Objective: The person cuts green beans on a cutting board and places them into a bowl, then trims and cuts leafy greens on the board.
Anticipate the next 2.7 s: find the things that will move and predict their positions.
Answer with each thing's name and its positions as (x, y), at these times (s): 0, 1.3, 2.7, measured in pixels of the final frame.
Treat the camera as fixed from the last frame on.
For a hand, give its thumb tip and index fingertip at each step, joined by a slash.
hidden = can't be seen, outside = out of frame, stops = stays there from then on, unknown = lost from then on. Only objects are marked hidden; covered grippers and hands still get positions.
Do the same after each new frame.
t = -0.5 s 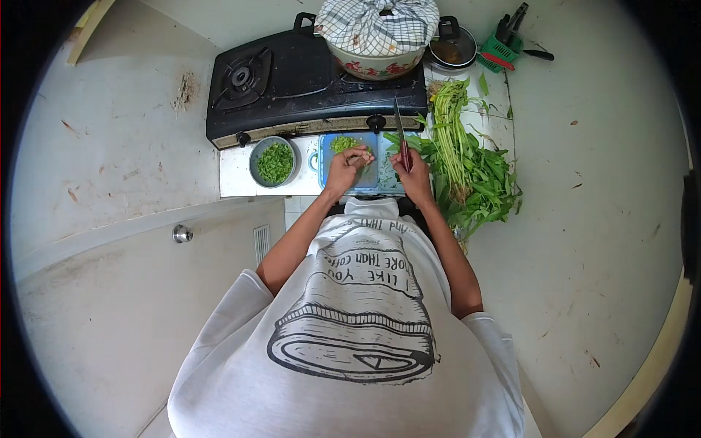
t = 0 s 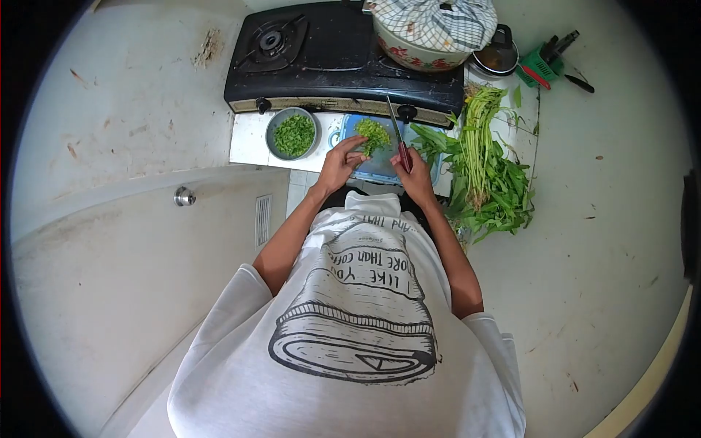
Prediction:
kitchen knife with dark red handle: (400, 138) (375, 168) (363, 164)
left hand: (363, 157)/(365, 145) (350, 155)/(351, 152) (346, 156)/(347, 153)
right hand: (396, 161)/(398, 158) (372, 181)/(382, 180) (365, 183)/(378, 187)

